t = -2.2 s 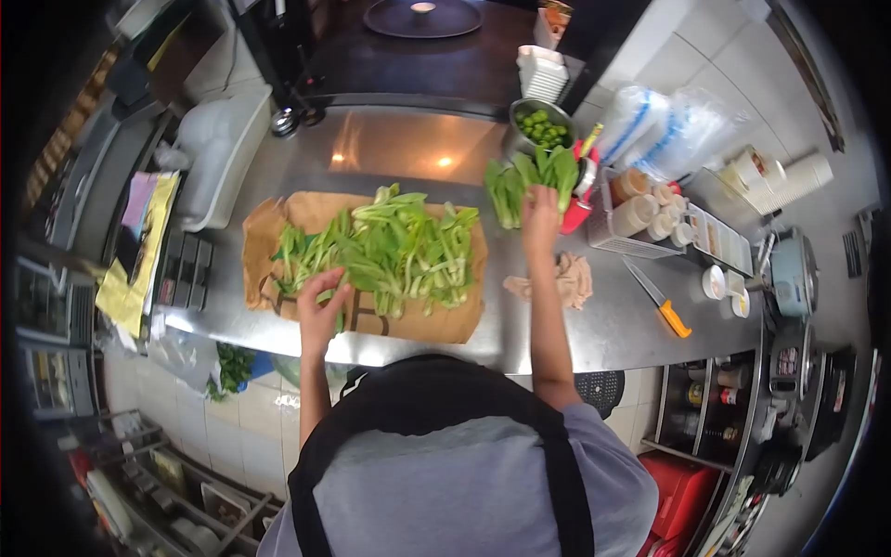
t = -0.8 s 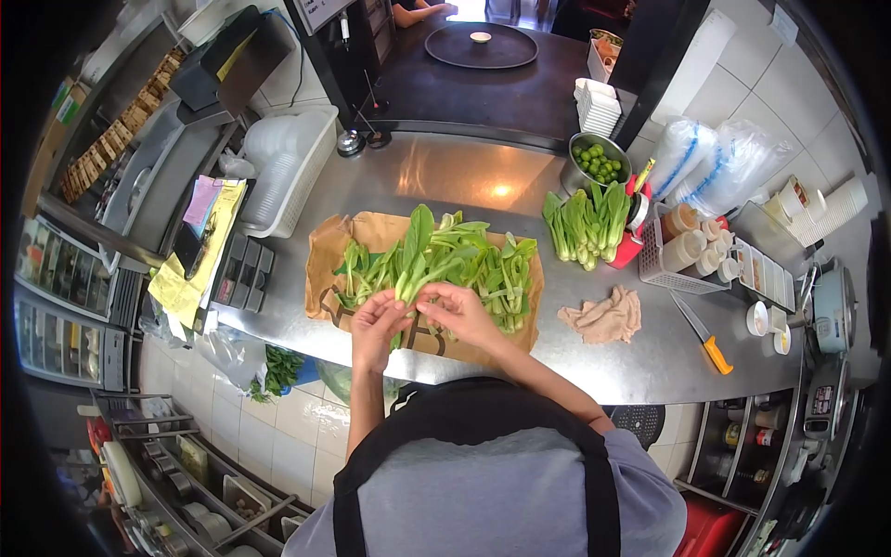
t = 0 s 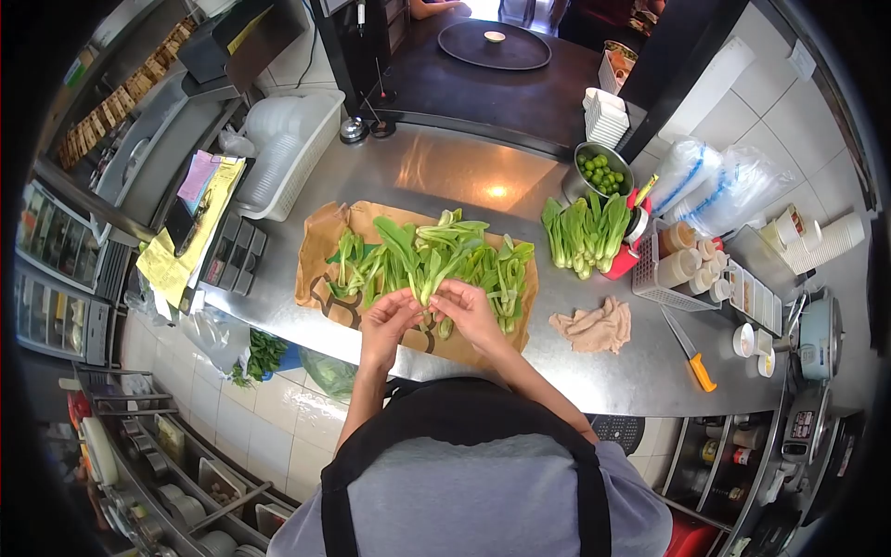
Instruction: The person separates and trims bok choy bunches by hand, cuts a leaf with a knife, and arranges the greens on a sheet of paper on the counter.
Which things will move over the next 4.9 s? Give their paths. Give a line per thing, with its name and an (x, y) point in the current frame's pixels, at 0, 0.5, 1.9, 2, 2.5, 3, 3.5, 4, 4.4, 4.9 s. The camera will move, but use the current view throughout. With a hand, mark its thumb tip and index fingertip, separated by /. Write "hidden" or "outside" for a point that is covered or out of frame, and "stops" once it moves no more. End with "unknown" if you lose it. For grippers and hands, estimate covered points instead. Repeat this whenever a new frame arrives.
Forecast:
bok choy bunch: (425, 263) (420, 262) (615, 219) (615, 221) (613, 231) stops
small bok choy bunch: hidden hidden (587, 232) (587, 232) (591, 222) (517, 212) (444, 232) (420, 242) (393, 245) (412, 261)
left hand: (413, 305)/(413, 292) (419, 304)/(415, 295) (349, 284)/(336, 268) (360, 289)/(348, 270) (372, 301)/(362, 283) (486, 276)/(490, 257) (456, 259)/(456, 253) (421, 258)/(421, 254) (395, 269)/(397, 268) (357, 306)/(363, 303)
right hand: (432, 299)/(425, 289) (438, 297)/(431, 292) (595, 245)/(602, 237) (594, 249)/(601, 241) (575, 247)/(587, 240) (526, 255)/(532, 241) (472, 254)/(473, 247) (449, 248)/(449, 244) (429, 264)/(427, 261) (446, 251)/(443, 243)

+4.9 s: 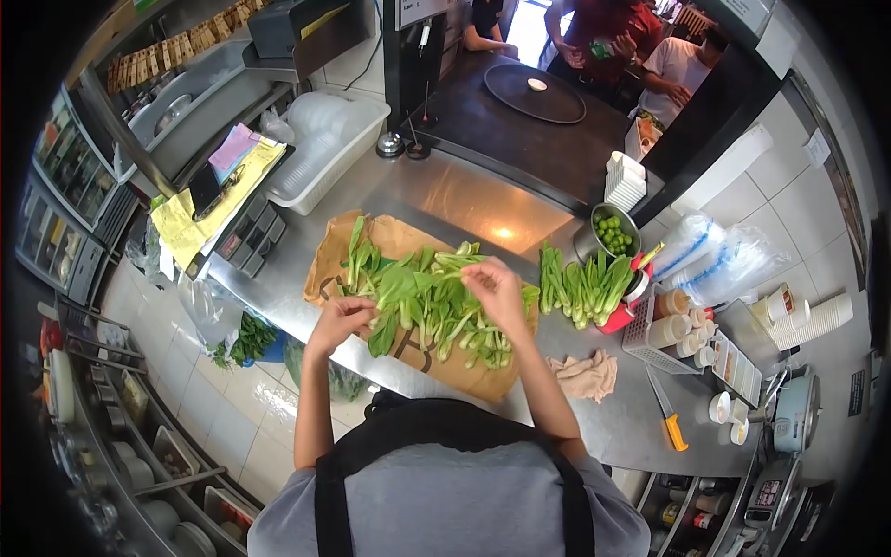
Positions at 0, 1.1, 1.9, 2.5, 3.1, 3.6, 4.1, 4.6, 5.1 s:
small bok choy bunch: (434, 281) (529, 260) hidden hidden hidden hidden hidden hidden hidden
bok choy bunch with yellowed tip: hidden (495, 262) (460, 262) (460, 256) (468, 258) (458, 254) (489, 273) (552, 270) (483, 286)
bok choy leaf: hidden hidden hidden hidden hidden hidden (407, 280) (382, 257) (387, 260)
left hand: (372, 312)/(377, 311) (457, 311)/(460, 288) (383, 327)/(382, 317) (419, 276)/(420, 261) (446, 301)/(444, 287) (440, 300)/(438, 286) (433, 296)/(432, 285) (398, 292)/(399, 282) (440, 285)/(443, 259)
right hand: (467, 279)/(466, 271) (525, 294)/(531, 290) (474, 267)/(471, 254) (495, 276)/(499, 248) (456, 299)/(458, 286) (454, 294)/(454, 289) (470, 293)/(457, 280) (542, 308)/(522, 290) (500, 318)/(481, 311)

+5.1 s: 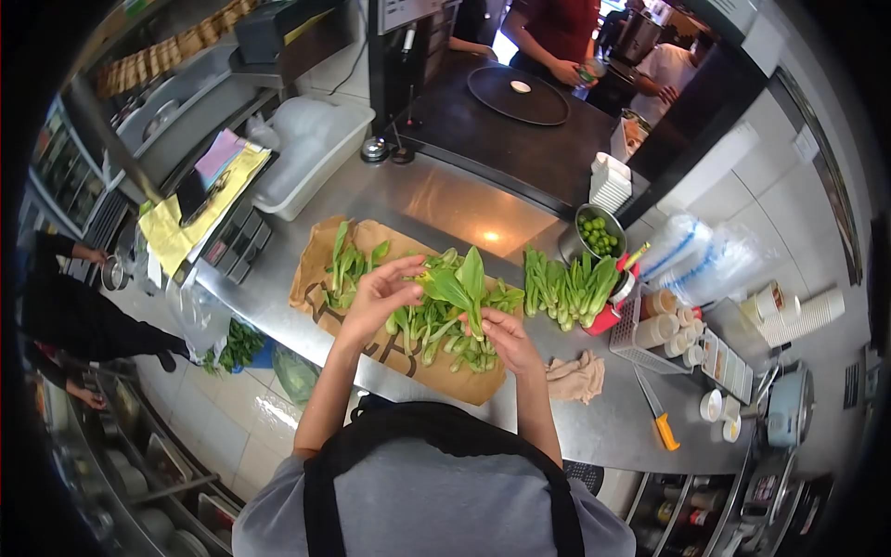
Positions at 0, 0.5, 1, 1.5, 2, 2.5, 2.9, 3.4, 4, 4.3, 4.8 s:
knife with orange handle: (656, 409) (656, 409) (656, 409) (654, 404) (651, 410) (643, 425) (522, 421) (511, 419) (508, 417) (505, 417) (512, 423)
bok choy bunch with yellowed tip: (462, 290) (467, 285) (459, 330) (450, 380) (447, 385) stops
left hand: (420, 290)/(423, 264) (448, 308)/(448, 290) (439, 324)/(444, 321) (437, 372)/(440, 370) (429, 383)/(435, 378) stops
right hand: (482, 321)/(463, 315) (462, 323)/(459, 307) (547, 355)/(549, 343) (656, 433)/(669, 424) (657, 443)/(667, 437) (630, 452)/(633, 457) (545, 460)/(551, 446) (533, 448)/(531, 429) (529, 447)/(527, 427) (527, 448)/(525, 429) (533, 449)/(532, 432)

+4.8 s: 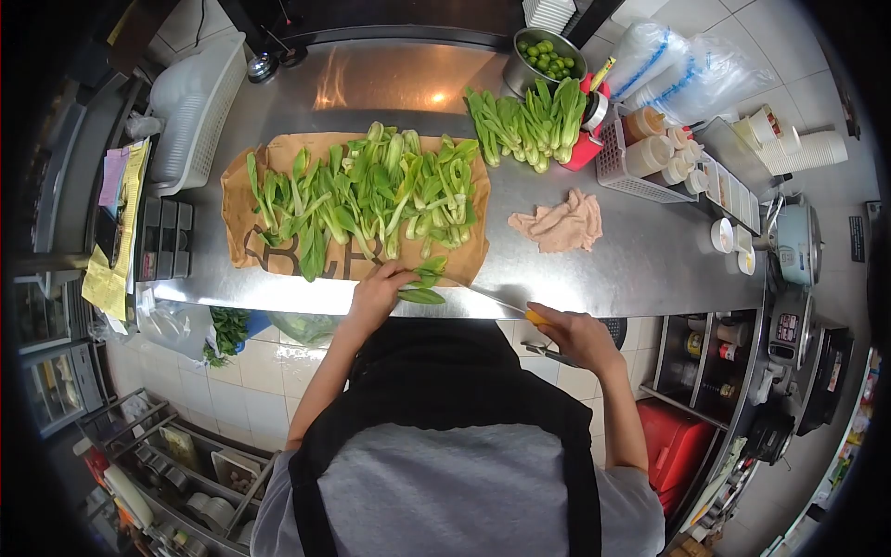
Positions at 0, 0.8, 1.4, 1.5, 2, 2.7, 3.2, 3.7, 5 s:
knife with orange handle: (507, 304) (580, 264) (581, 249) (570, 243) (548, 204) (555, 213) stops
bok choy bunch with yellowed tip: (419, 284) (389, 260) (513, 123) stops
bok choy bunch: hidden hidden hidden hidden (330, 196) (312, 208) (291, 179) (288, 177) (230, 225)
left hand: (397, 287)/(413, 278) (371, 269)/(375, 247) (491, 131)/(472, 117) (469, 144)/(457, 123) (338, 232)/(332, 228) (309, 241)/(306, 253) (310, 242)/(316, 233) (314, 224)/(310, 207) (263, 248)/(261, 226)
right hand: (542, 328)/(534, 306) (609, 307)/(617, 292) (603, 291)/(615, 275) (598, 281)/(609, 263) (581, 233)/(586, 212) (411, 205)/(407, 189) (317, 232)/(318, 219) (325, 212)/(327, 208) (319, 207)/(315, 186)

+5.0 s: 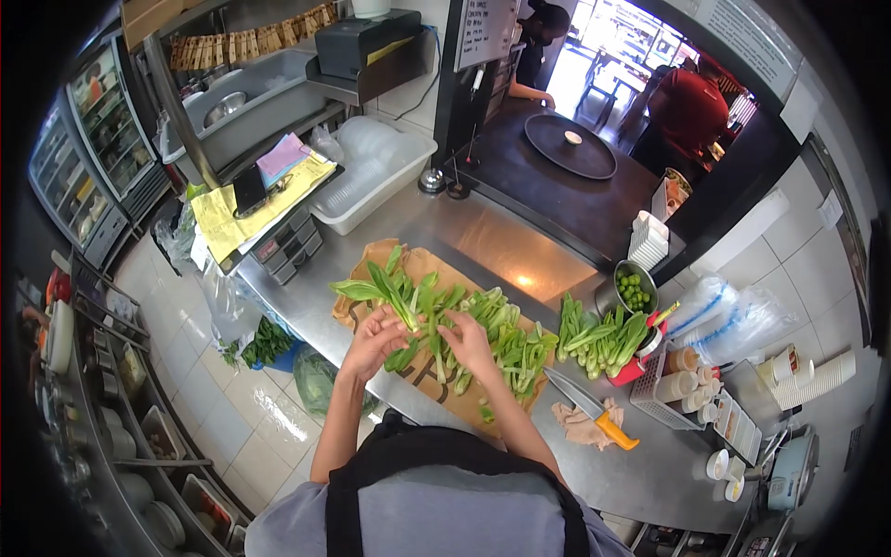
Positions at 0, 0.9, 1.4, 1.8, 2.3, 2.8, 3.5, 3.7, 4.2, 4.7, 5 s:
knife with orange handle: (592, 408) (592, 408) (590, 405) (590, 411) (520, 438) (509, 431) (541, 444) (545, 445) (523, 420) stops
bok choy bunch: (386, 292) (459, 318) (473, 407) (465, 409) (450, 408) (443, 408) (441, 405) (435, 398) (473, 384) (479, 385) (478, 323)
left hand: (402, 326)/(407, 310) (451, 346)/(449, 334) (436, 404)/(444, 403) (432, 406)/(433, 406) (422, 413)/(420, 408) (421, 409)/(418, 404) (414, 404)/(413, 400) (406, 395)/(409, 387) (443, 377)/(452, 365) (444, 376)/(453, 367) (438, 335)/(438, 327)
right hand: (443, 325)/(447, 309) (454, 354)/(466, 335) (620, 443)/(630, 429) (615, 447)/(622, 433) (561, 463)/(561, 459) (544, 454)/(550, 455) (576, 460)/(583, 459) (582, 460)/(586, 456) (552, 443)/(562, 426) (511, 402)/(505, 391) (494, 344)/(505, 317)

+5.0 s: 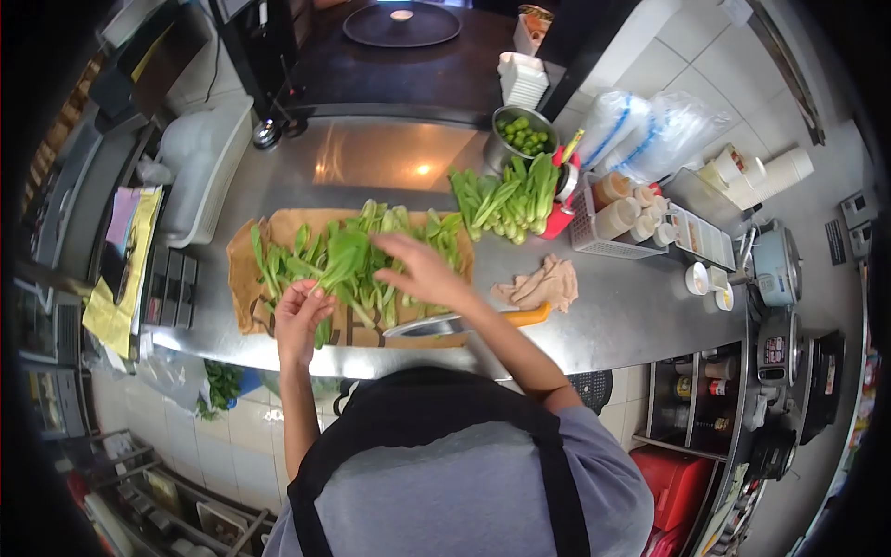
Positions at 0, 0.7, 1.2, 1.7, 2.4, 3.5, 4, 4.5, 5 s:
bok choy bunch: (344, 262) (530, 168) (531, 191) stops
bok choy bunch with yellow leaf: hidden (418, 247) (418, 247) (379, 248) (316, 273) (328, 232) (319, 239) (397, 171) (491, 191)
bok choy leaf: hidden hidden hidden hidden hidden (259, 260) (265, 267) (303, 249) (303, 249)
left hand: (320, 293)/(317, 284) (342, 302)/(337, 292) (330, 314)/(338, 297) (356, 301)/(359, 289) (346, 299)/(348, 291) (306, 272)/(309, 271) (292, 285)/(293, 277) (357, 278)/(344, 240) (351, 299)/(354, 289)
right hand: (378, 271)/(374, 236) (512, 198)/(531, 172) (427, 221)/(425, 212) (388, 234)/(395, 215) (366, 295)/(364, 278) (316, 268)/(312, 259) (323, 269)/(321, 262) (415, 207)/(423, 194) (407, 255)/(405, 247)

